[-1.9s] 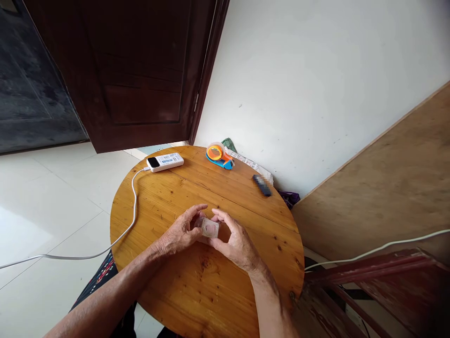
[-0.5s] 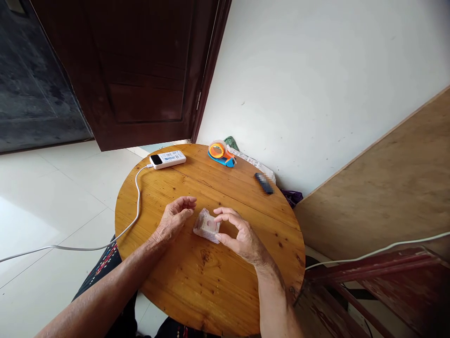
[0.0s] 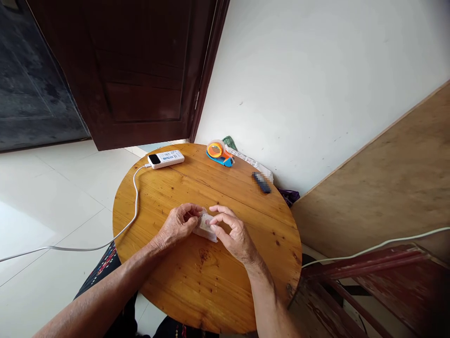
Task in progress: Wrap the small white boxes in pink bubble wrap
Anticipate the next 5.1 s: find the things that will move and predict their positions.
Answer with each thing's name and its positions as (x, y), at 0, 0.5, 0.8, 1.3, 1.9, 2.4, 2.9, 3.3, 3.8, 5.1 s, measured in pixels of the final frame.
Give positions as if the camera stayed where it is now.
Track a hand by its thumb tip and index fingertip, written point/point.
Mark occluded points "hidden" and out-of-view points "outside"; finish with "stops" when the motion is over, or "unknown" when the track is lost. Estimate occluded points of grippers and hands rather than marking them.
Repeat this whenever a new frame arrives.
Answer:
pink bubble wrap sheet: (206, 226) (208, 225) (208, 227) (211, 224) (205, 230) (211, 228) (208, 227) (203, 220) (198, 224) (205, 216)
small white box with red logo: (207, 224) (211, 226) (206, 230) (202, 241) (204, 246) stops
left hand: (197, 220)/(202, 212) (207, 227)/(204, 202) (206, 239)/(207, 201) (205, 236)/(208, 199) (198, 229)/(208, 198) (191, 208)/(200, 195) (204, 219)/(197, 214) (182, 197)/(180, 202) (180, 205)/(179, 190) (191, 209)/(193, 191)
right hand: (214, 224)/(212, 226) (220, 215)/(219, 218) (222, 211)/(221, 216) (229, 186)/(229, 191) (218, 204)/(220, 207) (229, 198)/(223, 204) (222, 205)/(215, 207) (230, 200)/(227, 207) (224, 207)/(224, 204) (224, 211)/(222, 205)

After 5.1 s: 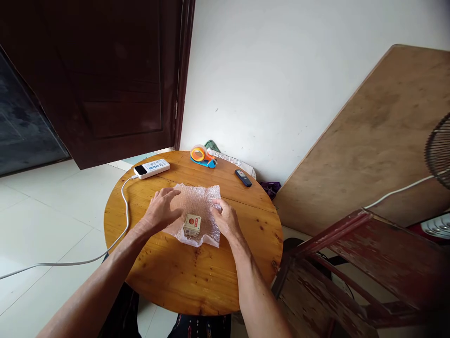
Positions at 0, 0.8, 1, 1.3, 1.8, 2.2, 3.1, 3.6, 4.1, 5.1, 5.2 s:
pink bubble wrap sheet: (195, 215) (189, 228) (190, 229) (188, 228) (185, 227) (185, 223) (185, 226) stops
small white box with red logo: (192, 224) (192, 224) (192, 224) (192, 224) (192, 224) (192, 224) (190, 225) (246, 222) stops
left hand: (180, 210)/(181, 194) (162, 258)/(177, 223) (165, 256)/(181, 225) (182, 259)/(193, 240) (210, 259)/(218, 253) (213, 251)/(218, 236) (229, 262)/(232, 240) (239, 263)/(227, 233) (222, 253)/(227, 240) (210, 261)/(208, 231) (212, 265)/(211, 233)
right hand: (212, 207)/(209, 202) (216, 211)/(212, 207) (215, 211)/(212, 207) (215, 211)/(212, 207) (217, 211)/(212, 208) (221, 211)/(216, 209) (195, 227)/(191, 211) (246, 221)/(246, 205) (213, 216)/(204, 214) (209, 220)/(208, 211) (209, 220)/(207, 211)

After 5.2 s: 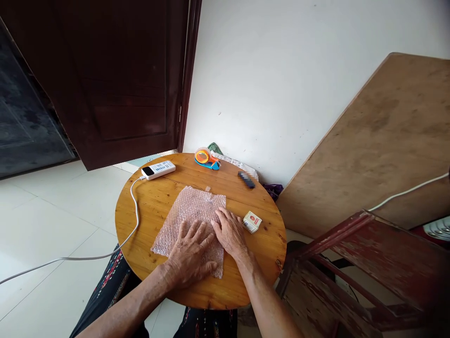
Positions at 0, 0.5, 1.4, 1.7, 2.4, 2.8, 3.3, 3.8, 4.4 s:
pink bubble wrap sheet: (193, 227) (192, 227) (198, 230) (198, 229) (197, 229) (198, 225) (201, 214) (203, 219) (205, 220)
small white box with red logo: (252, 222) (249, 222) (207, 215) (198, 222) (198, 223) (197, 223) (202, 223) stops
left hand: (219, 264)/(217, 233) (219, 265)/(214, 235) (189, 250)/(188, 223) (188, 252)/(185, 221) (169, 258)/(184, 242) (179, 242)/(184, 246) (188, 215)/(189, 216) (194, 222)/(193, 224) (196, 225)/(196, 222)
right hand: (214, 221)/(212, 212) (250, 225)/(253, 211) (206, 223)/(207, 210) (202, 234)/(199, 212) (203, 233)/(199, 214) (205, 228)/(203, 210) (210, 222)/(211, 224) (209, 225)/(211, 228) (208, 226)/(212, 228)

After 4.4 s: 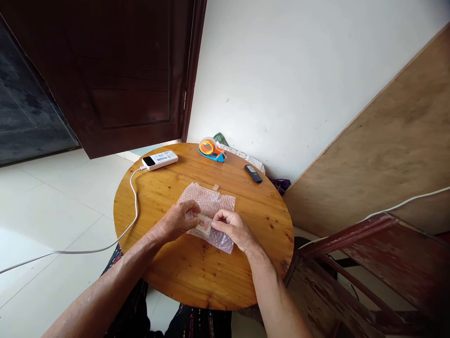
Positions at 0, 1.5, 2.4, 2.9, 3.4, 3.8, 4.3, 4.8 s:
pink bubble wrap sheet: (207, 215) (199, 207) (210, 206) (215, 215) (216, 216) (213, 214) (208, 213) (206, 210)
left hand: (198, 220)/(198, 217) (180, 215)/(181, 206) (201, 223)/(200, 224) (198, 223)/(198, 229) (200, 225)/(210, 222) (200, 229)/(208, 226) (203, 229)/(206, 230) (204, 231)/(207, 213)
right hand: (211, 223)/(215, 224) (204, 231)/(195, 226) (209, 227)/(200, 220) (231, 224)/(227, 220) (222, 226)/(231, 210) (224, 224)/(229, 206) (212, 217)/(217, 202) (212, 230)/(205, 208)

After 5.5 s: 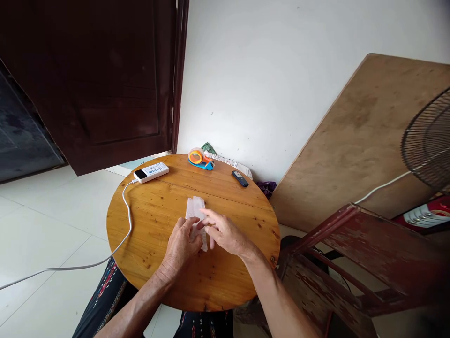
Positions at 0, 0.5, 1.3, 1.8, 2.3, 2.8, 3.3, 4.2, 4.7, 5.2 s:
pink bubble wrap sheet: (197, 220) (196, 220) (199, 218) (197, 229) (197, 245) (201, 238) (196, 227) stops
left hand: (194, 236)/(198, 221) (195, 236)/(199, 225) (194, 235)/(199, 224) (195, 234)/(188, 225) (189, 250)/(198, 228) (194, 240)/(198, 230) (195, 229)/(190, 216) (197, 233)/(194, 215) (195, 229)/(192, 213) (197, 228)/(192, 205)
right hand: (210, 226)/(198, 208) (198, 211)/(202, 211) (199, 212)/(198, 211) (201, 227)/(197, 228) (204, 246)/(195, 242) (205, 237)/(197, 233) (197, 217)/(196, 222) (196, 215)/(198, 215) (200, 212)/(199, 213) (202, 211)/(202, 212)

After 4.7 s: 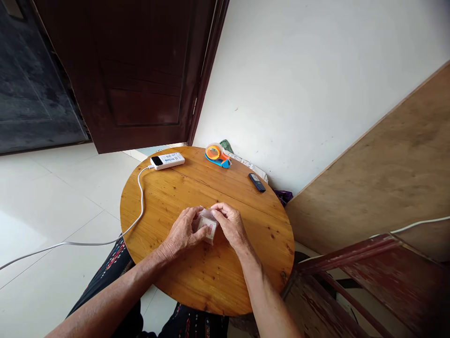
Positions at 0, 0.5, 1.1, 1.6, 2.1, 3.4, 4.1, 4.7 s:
left hand: (205, 227)/(203, 210) (206, 225)/(204, 202) (209, 224)/(209, 202) (208, 224)/(209, 203) (207, 227)/(206, 203) stops
right hand: (212, 210)/(211, 211) (215, 210)/(215, 210) (214, 208)/(215, 204) (214, 210)/(212, 207) (213, 222)/(209, 214) (222, 235)/(216, 220) (217, 236)/(205, 224) (219, 233)/(221, 210)

